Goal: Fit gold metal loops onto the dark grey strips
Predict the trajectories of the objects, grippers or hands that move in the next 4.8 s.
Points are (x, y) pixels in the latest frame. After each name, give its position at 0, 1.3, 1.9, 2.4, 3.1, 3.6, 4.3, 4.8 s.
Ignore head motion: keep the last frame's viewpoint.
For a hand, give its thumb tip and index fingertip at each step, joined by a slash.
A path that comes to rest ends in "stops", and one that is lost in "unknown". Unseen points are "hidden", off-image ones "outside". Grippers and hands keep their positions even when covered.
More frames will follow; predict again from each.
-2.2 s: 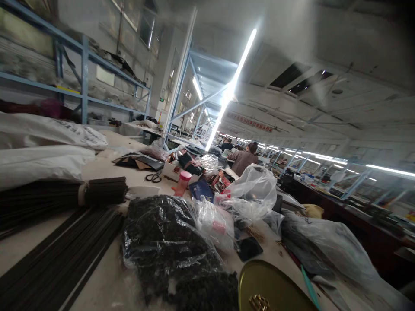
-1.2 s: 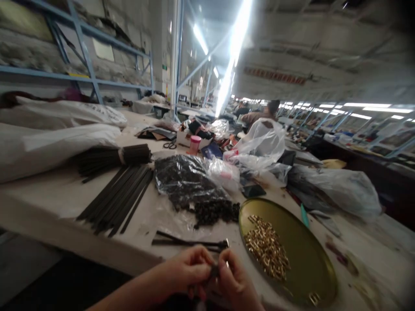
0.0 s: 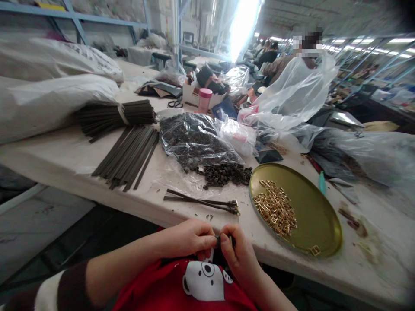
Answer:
dark grey strip with gold buckle: (217, 239) (205, 197) (198, 196) stops
dark grey strip: hidden (142, 165) (203, 228) (196, 214) (203, 212) (206, 228) (210, 223) (212, 221)
small dark keeper loop: hidden hidden hidden (221, 184) (223, 191) (219, 216) (217, 219) (221, 217)
left hand: (217, 243)/(212, 254) (149, 158)/(145, 158) (193, 239)/(201, 232) (207, 206)/(211, 206) (210, 212)/(217, 213) (211, 225)/(216, 236) (217, 219)/(214, 230) (224, 217)/(220, 223)
right hand: (223, 237)/(221, 239) (227, 203)/(228, 198) (232, 194)/(231, 202) (222, 185)/(221, 186) (224, 192)/(223, 191) (218, 213)/(218, 215) (229, 207)/(230, 225) (221, 209)/(225, 225)

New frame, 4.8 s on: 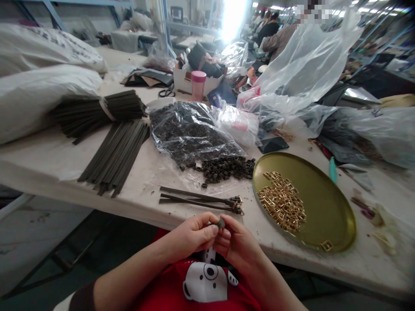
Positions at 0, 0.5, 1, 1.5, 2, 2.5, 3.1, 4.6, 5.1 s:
dark grey strip: (210, 229) (209, 230) (206, 249) (206, 251) (209, 209) (212, 225) (211, 229) (185, 204) (182, 205)
small dark keeper loop: (220, 224) (219, 225) (215, 250) (211, 252) hidden hidden hidden hidden hidden
left hand: (223, 227)/(220, 232) (212, 232)/(211, 238) (210, 252)/(205, 264) (200, 248)/(197, 255) (215, 203)/(218, 210) (218, 224)/(220, 225) (219, 228)/(217, 229) (189, 202)/(191, 206) (185, 205)/(188, 208)
right hand: (221, 214)/(226, 231) (234, 215)/(236, 229) (221, 247)/(221, 257) (221, 252)/(223, 262) (208, 224)/(201, 222) (235, 201)/(236, 211) (225, 211)/(227, 212) (206, 187)/(205, 188) (204, 187)/(200, 190)

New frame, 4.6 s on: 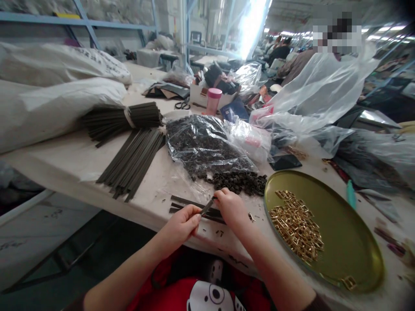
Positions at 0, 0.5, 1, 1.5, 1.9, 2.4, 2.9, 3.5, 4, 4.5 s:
dark grey strip: (200, 216) (197, 218) (206, 223) (215, 232) (214, 232) (219, 242) (221, 251) (222, 248) stops
small dark keeper loop: hidden (213, 195) (225, 212) (231, 220) (226, 227) (225, 242) (227, 251) (228, 245) (233, 240) (233, 240)
left hand: (204, 215)/(205, 219) (200, 218)/(201, 221) (210, 223)/(210, 227) (218, 231)/(218, 237) (214, 237)/(222, 230) (220, 242)/(218, 236) (224, 250)/(219, 248) (229, 250)/(223, 251) (223, 253)/(220, 254) (221, 255)/(218, 256)
right hand: (218, 199)/(217, 200) (216, 200)/(212, 202) (226, 213)/(225, 215) (231, 224)/(231, 218) (227, 226)/(225, 226) (246, 235)/(225, 236) (230, 259)/(219, 245) (231, 248)/(225, 243) (248, 240)/(236, 236) (239, 239)/(238, 239)

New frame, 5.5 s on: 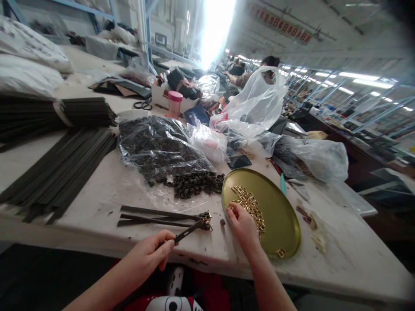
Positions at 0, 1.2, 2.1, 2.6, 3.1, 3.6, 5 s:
dark grey strip: (175, 241) (172, 241) (168, 231) (168, 236) (169, 240) (169, 236) (171, 241)
gold metal buckle loop: (229, 209) (187, 250) (181, 236) (176, 247) (176, 249) (177, 245) (179, 242)
right hand: (228, 209)/(228, 204) (186, 240)/(191, 245) (189, 230)/(183, 229) (179, 246)/(178, 237) (179, 247)/(178, 247) (178, 246)/(179, 248) (177, 245)/(178, 241)

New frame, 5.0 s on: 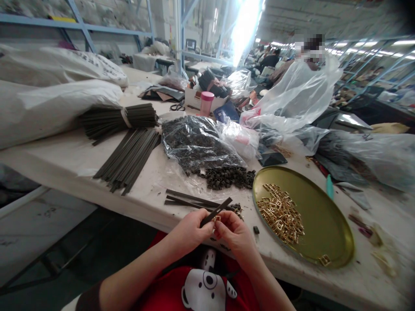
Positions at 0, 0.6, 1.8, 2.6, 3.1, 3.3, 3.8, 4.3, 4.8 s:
dark grey strip: (209, 218) (203, 220) (209, 228) (206, 230) (207, 231) (206, 231) (205, 232) (204, 227) (208, 232)
gold metal buckle loop: (217, 219) (226, 218) (212, 229) (210, 231) (211, 228) (211, 227) (211, 229) (211, 224) (214, 229)
left hand: (215, 222)/(214, 228) (204, 222)/(207, 229) (216, 230)/(211, 234) (210, 231)/(206, 238) (209, 233)/(205, 241) (208, 233)/(206, 240) (207, 234)/(208, 239) (210, 229)/(210, 230) (208, 232)/(207, 238)
right hand: (216, 221)/(216, 219) (229, 219)/(226, 209) (214, 225)/(215, 226) (219, 236)/(211, 234) (214, 235)/(215, 236) (215, 235)/(217, 236) (213, 232)/(217, 229) (216, 232)/(209, 223) (220, 228)/(218, 221)

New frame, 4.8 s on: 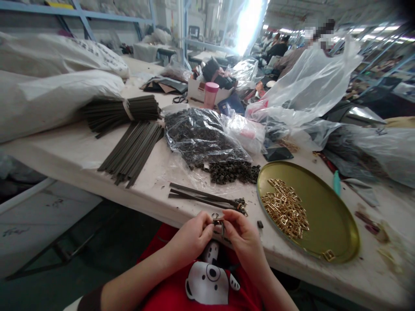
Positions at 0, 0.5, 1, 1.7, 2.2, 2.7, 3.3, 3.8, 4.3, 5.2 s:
dark grey strip: (213, 225) (220, 231) (228, 226) (223, 233) (218, 232) (220, 223) (219, 222) (217, 221) (216, 224) (222, 230)
gold metal buckle loop: (218, 222) hidden hidden hidden hidden hidden hidden (220, 219) (223, 220) (226, 229)
small dark keeper loop: (260, 225) (260, 225) (260, 225) (260, 225) (261, 220) (234, 222) (228, 221) (228, 222) hidden hidden
left hand: (212, 225)/(211, 230) (222, 240)/(231, 236) (229, 234)/(229, 238) (230, 239)/(227, 241) (227, 235)/(223, 237) (226, 227)/(225, 229) (224, 224)/(226, 227) (223, 225)/(225, 219) (226, 223)/(218, 228) (219, 234)/(217, 237)
right hand: (225, 222)/(222, 215) (226, 224)/(225, 216) (229, 220)/(227, 218) (226, 227)/(224, 226) (261, 222)/(257, 220) (238, 225)/(232, 217) (231, 222)/(226, 219) (229, 226)/(227, 224) (226, 229)/(224, 225) (231, 232)/(228, 217)

